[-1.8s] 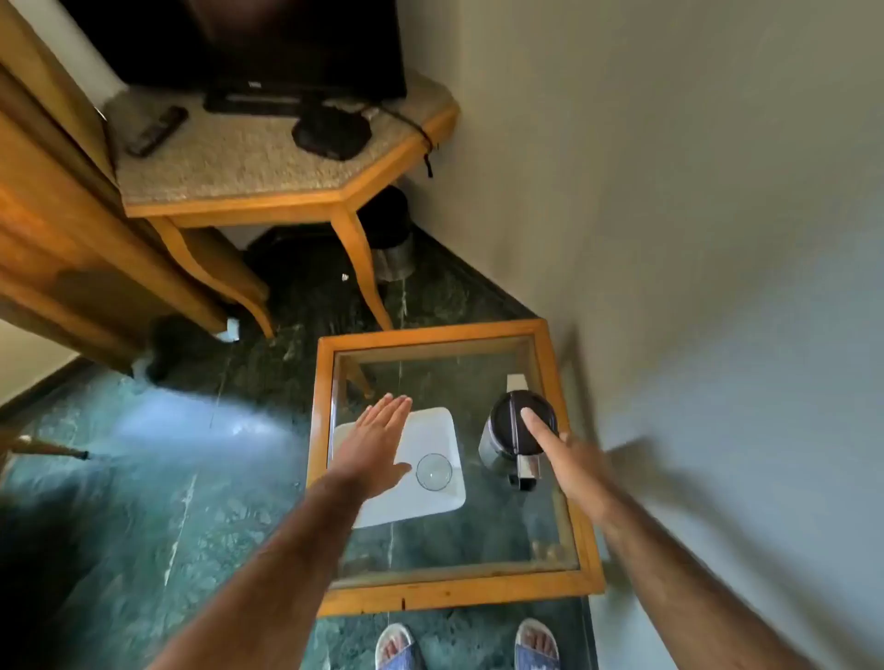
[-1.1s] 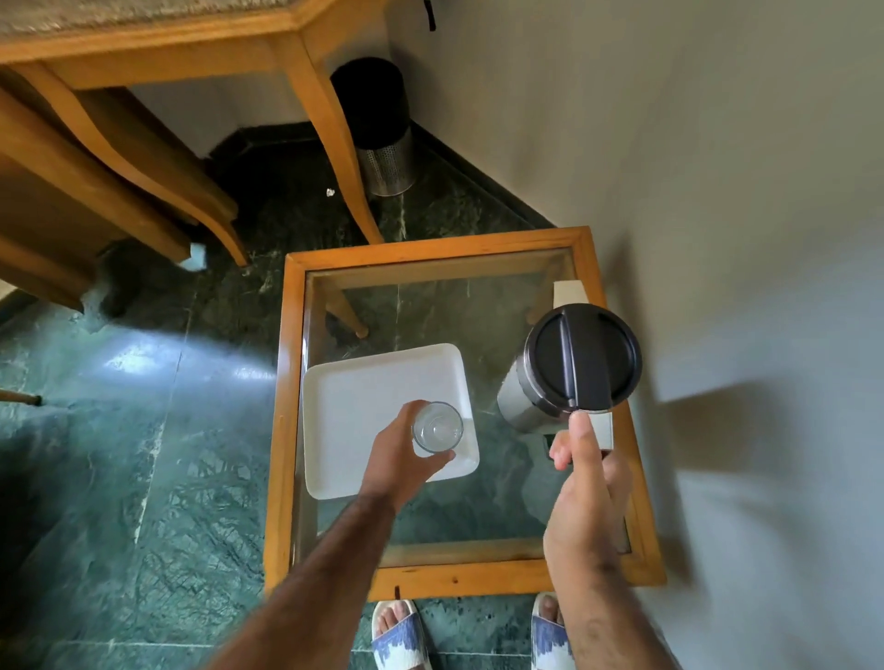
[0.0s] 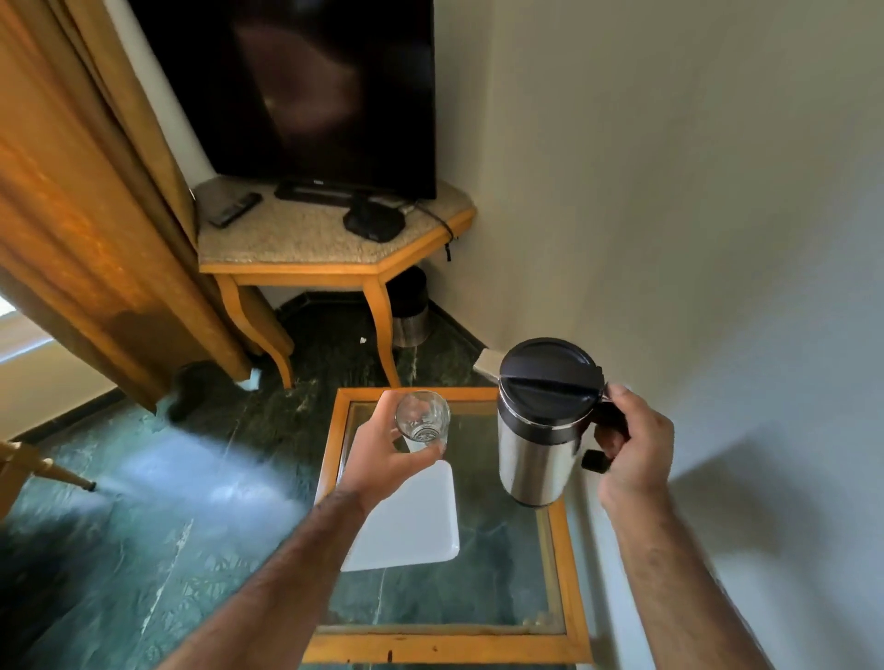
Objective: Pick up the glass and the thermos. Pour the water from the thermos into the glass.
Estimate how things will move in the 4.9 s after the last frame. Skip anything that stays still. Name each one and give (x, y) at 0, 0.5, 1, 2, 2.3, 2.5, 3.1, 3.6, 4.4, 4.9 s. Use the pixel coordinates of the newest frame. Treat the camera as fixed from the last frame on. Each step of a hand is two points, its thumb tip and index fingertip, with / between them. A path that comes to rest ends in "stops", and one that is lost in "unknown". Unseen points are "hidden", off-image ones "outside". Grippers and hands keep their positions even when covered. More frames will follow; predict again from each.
clear drinking glass: (423, 421) (420, 389) (417, 373) (404, 338) (400, 337) (394, 326) (388, 308) (372, 293) (380, 281) (378, 274)
steel thermos with black lid: (544, 420) (568, 407) (555, 368) (579, 231) (572, 206) (575, 185) (589, 96) (583, 80) (571, 60) (567, 49)
left hand: (446, 447)/(420, 399) (450, 422)/(415, 362) (450, 389)/(412, 330) (452, 351)/(410, 281) (451, 346)/(408, 275) (449, 336)/(408, 262) (442, 325)/(405, 256) (433, 314)/(398, 241) (428, 302)/(391, 237) (427, 295)/(388, 228)
right hand: (615, 391)/(597, 414) (682, 308)/(634, 364) (648, 256)/(627, 340) (589, 21)/(663, 154) (540, 15)/(632, 125) outside/(623, 97) outside outside outside outside

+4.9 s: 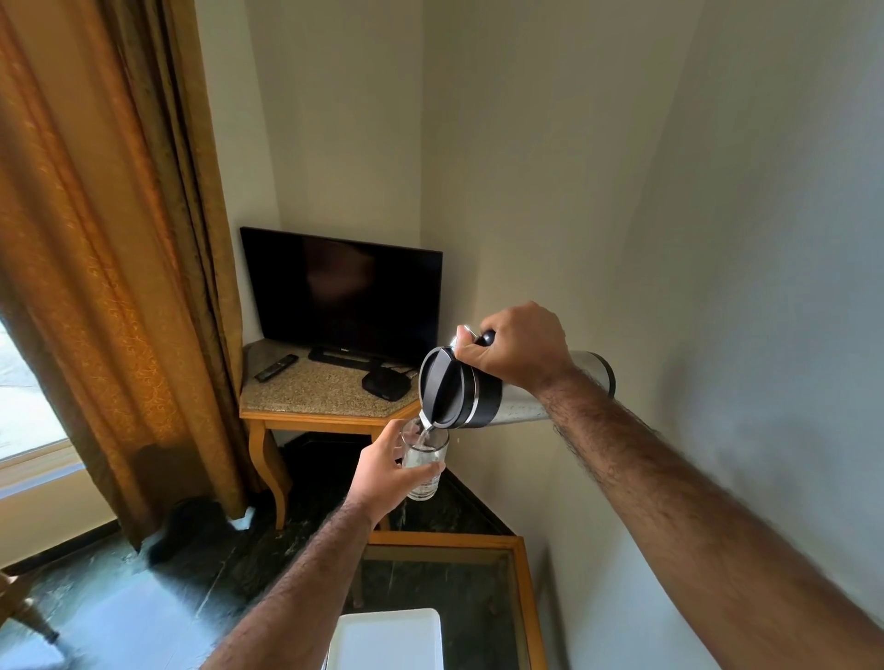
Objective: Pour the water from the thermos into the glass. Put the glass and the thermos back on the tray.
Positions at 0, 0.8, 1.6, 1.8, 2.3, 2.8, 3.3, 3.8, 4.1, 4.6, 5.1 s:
clear drinking glass: (424, 460) (425, 457) (425, 459) (424, 457) (424, 454) (422, 453) (421, 455) (419, 464) (413, 482) (410, 541) (417, 618)
steel thermos with black lid: (506, 390) (504, 385) (504, 388) (504, 386) (503, 385) (499, 382) (494, 393) (491, 425) (480, 460) (488, 515) (486, 571)
left hand: (444, 469)/(423, 428) (445, 467)/(424, 427) (444, 470)/(424, 431) (443, 471)/(423, 433) (443, 467)/(425, 427) (441, 464)/(421, 426) (438, 466)/(420, 428) (438, 477)/(417, 442) (433, 499)/(409, 464) (431, 558)/(408, 525) (433, 643)/(417, 608)
right hand: (464, 331)/(506, 353) (462, 326)/(504, 349) (462, 331)/(504, 352) (465, 329)/(510, 347) (463, 329)/(504, 350) (459, 326)/(503, 344) (461, 336)/(504, 355) (491, 352)/(516, 390) (505, 394)/(510, 434) (508, 496)/(517, 519) (510, 580)/(519, 599)

